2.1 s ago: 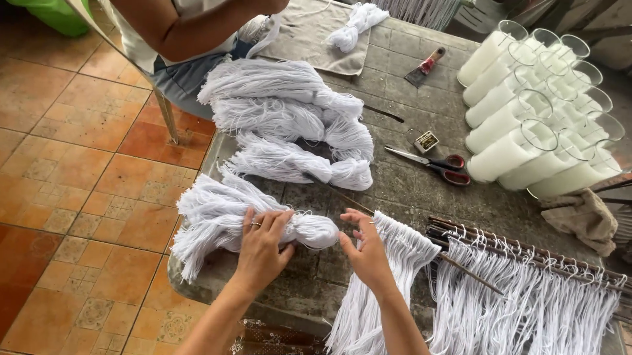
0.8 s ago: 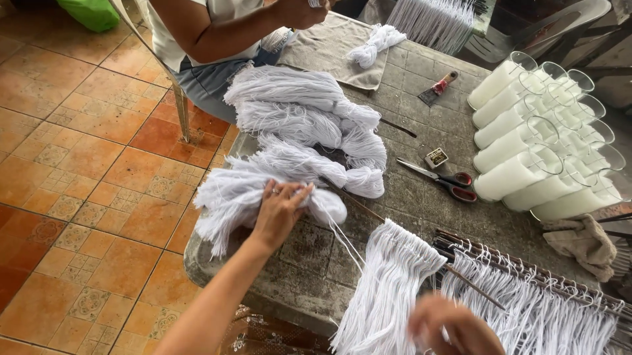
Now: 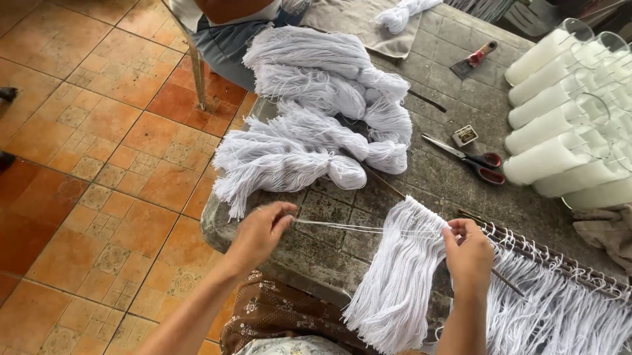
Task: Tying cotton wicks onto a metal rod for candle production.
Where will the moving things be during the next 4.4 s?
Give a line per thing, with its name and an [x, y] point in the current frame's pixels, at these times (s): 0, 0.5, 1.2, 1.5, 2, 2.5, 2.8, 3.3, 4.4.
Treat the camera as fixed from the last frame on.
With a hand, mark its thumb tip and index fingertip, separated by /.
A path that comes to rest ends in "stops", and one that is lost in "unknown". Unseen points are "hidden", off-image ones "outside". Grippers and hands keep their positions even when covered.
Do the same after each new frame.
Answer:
white cotton wick strand: [363, 229] [363, 233] [337, 236] [339, 238] [341, 241] [346, 234] [344, 213] [329, 221] [360, 242]
left hand: [288, 224]/[296, 210] [278, 221]/[286, 217] [313, 220]/[315, 223] [315, 223]/[318, 224] [318, 223]/[319, 225] [336, 251]/[351, 251] [279, 216]/[283, 209] [311, 234]/[320, 231] [363, 250]/[356, 242]
right hand: [446, 230]/[449, 229] [304, 222]/[310, 223] [321, 236]/[325, 230] [321, 237]/[327, 232] [323, 239]/[327, 233] [354, 219]/[359, 216] [417, 218]/[421, 215] [335, 225]/[334, 213] [357, 245]/[357, 234]

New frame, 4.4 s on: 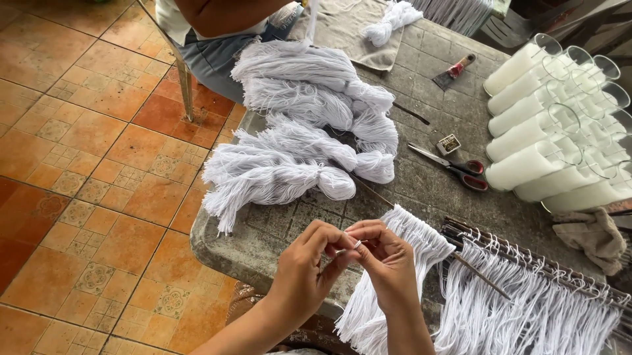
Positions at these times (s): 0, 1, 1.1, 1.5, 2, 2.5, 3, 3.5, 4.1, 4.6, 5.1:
white cotton wick strand: [354, 247] [342, 239] [333, 241] [329, 269] [337, 249] [339, 245] [336, 261] [337, 260] [360, 237] stops
left hand: [356, 254]/[350, 247] [335, 238]/[337, 237] [344, 245]/[340, 231] [336, 239]/[333, 238] [318, 223]/[315, 218] [324, 233]/[305, 232] [331, 243]/[328, 237] [329, 246]/[334, 229] [356, 246]/[351, 233] [347, 248]/[346, 244] [345, 253]/[345, 249]
right hand: [350, 249]/[350, 239] [351, 234]/[346, 241] [350, 235]/[347, 240] [347, 240]/[349, 250] [348, 242]/[347, 248] [350, 247]/[350, 248] [333, 249]/[333, 254] [342, 245]/[343, 240] [390, 235]/[360, 211] [394, 233]/[368, 206] [393, 232]/[366, 210]

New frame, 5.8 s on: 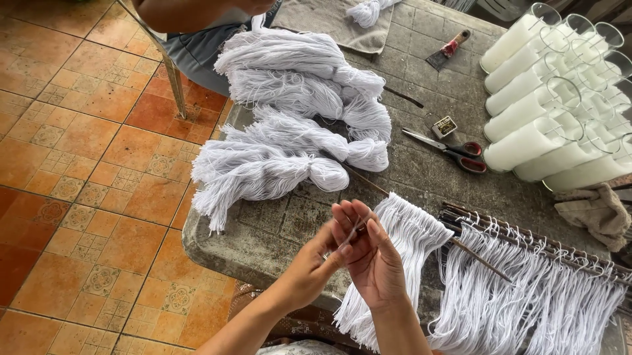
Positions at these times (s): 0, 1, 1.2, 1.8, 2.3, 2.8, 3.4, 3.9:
white cotton wick strand: [350, 237] [317, 226] [312, 226] [329, 237] [328, 281] [324, 238] [347, 237] [296, 238]
white cotton wick strand: hidden hidden hidden [332, 224] [353, 235] [337, 225] [337, 216] [351, 222]
left hand: [352, 249]/[360, 223] [298, 197]/[306, 174] [297, 201]/[304, 180] [289, 197]/[303, 173] [336, 240]/[354, 221] [248, 221]/[248, 207] [264, 215]/[257, 213] [267, 217]/[261, 217]
right hand: [369, 224]/[353, 203] [317, 204]/[328, 188] [312, 197]/[319, 188] [372, 274]/[379, 284] [375, 232]/[372, 218] [410, 215]/[414, 209] [289, 234]/[291, 222] [308, 217]/[295, 222]

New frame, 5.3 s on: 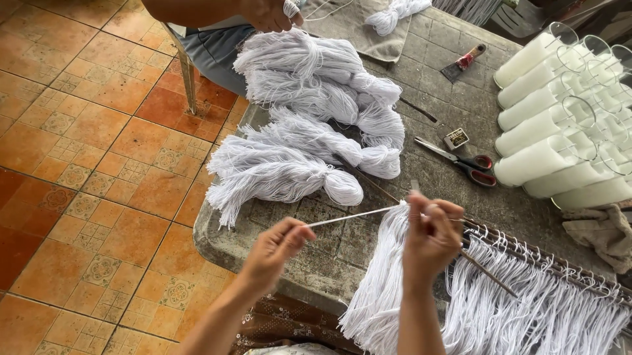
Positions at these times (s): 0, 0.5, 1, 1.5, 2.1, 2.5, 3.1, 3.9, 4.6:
white cotton wick strand: [354, 216] [331, 259] [319, 241] [314, 256] [321, 239] [344, 238] [341, 241] [341, 237] [337, 265]
left hand: [304, 233]/[314, 241] [322, 232]/[324, 224] [297, 231]/[299, 215] [314, 258]/[314, 257] [326, 236]/[325, 221] [339, 246]/[335, 242] [344, 232]/[345, 227] [323, 221]/[319, 215] [338, 237]/[335, 228]
right hand: [412, 198]/[409, 209] [333, 247]/[335, 238] [318, 230]/[320, 226] [306, 232]/[304, 226] [331, 242]/[333, 233] [342, 231]/[342, 224] [352, 227]/[345, 231] [345, 234]/[343, 233] [345, 247]/[343, 255]

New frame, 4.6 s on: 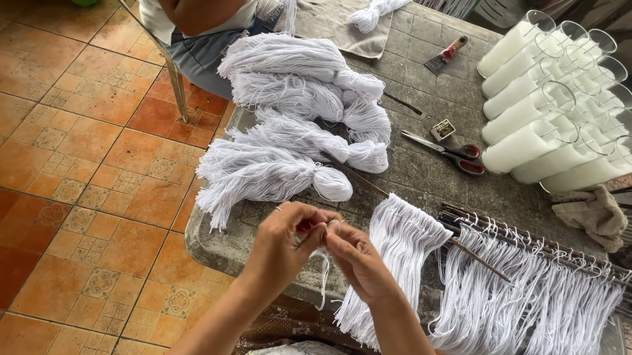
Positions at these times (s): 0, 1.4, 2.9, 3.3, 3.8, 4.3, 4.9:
white cotton wick strand: [324, 260] [342, 224] [327, 227] [345, 248] [348, 267] [308, 237] [292, 236]
white cotton wick strand: hidden hidden hidden [336, 219] [349, 233] [315, 233] [302, 227]
left hand: [324, 233]/[320, 224] [264, 219]/[274, 238] [316, 178]/[317, 187] [299, 178]/[311, 179] [325, 235]/[340, 228] [255, 226]/[258, 223] [277, 229]/[272, 227]
right hand: [330, 242]/[329, 250] [444, 201]/[432, 205] [318, 190]/[319, 189] [368, 270]/[371, 275] [375, 219]/[379, 208] [340, 224]/[338, 222] [303, 240]/[311, 241]

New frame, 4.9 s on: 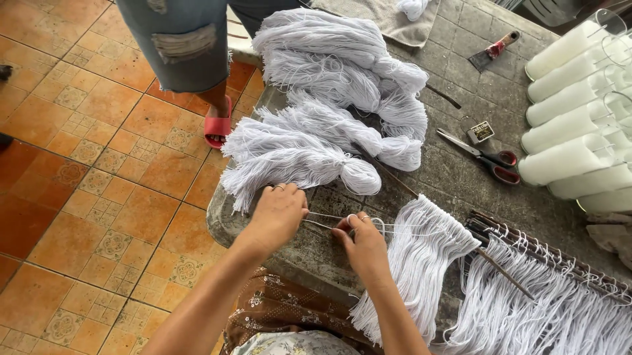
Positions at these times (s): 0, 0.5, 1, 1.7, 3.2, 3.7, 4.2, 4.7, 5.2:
white cotton wick strand: [331, 216] [332, 217] [387, 228] [376, 211] [385, 236] [393, 237] [387, 234] [379, 238] [372, 252]
left hand: [305, 216]/[299, 213] [285, 203]/[283, 205] [317, 227]/[309, 225] [311, 207]/[311, 208] [402, 267]/[390, 265] [388, 223]/[382, 226] [385, 238]/[380, 234] [391, 255]/[397, 253] [404, 245]/[416, 231]
right hand: [332, 230]/[339, 231] [336, 231]/[344, 232] [316, 233]/[324, 232] [456, 222]/[462, 223] [403, 229]/[405, 228] [404, 233]/[411, 228] [382, 241]/[390, 211] [395, 242]/[389, 240] [409, 247]/[415, 235]

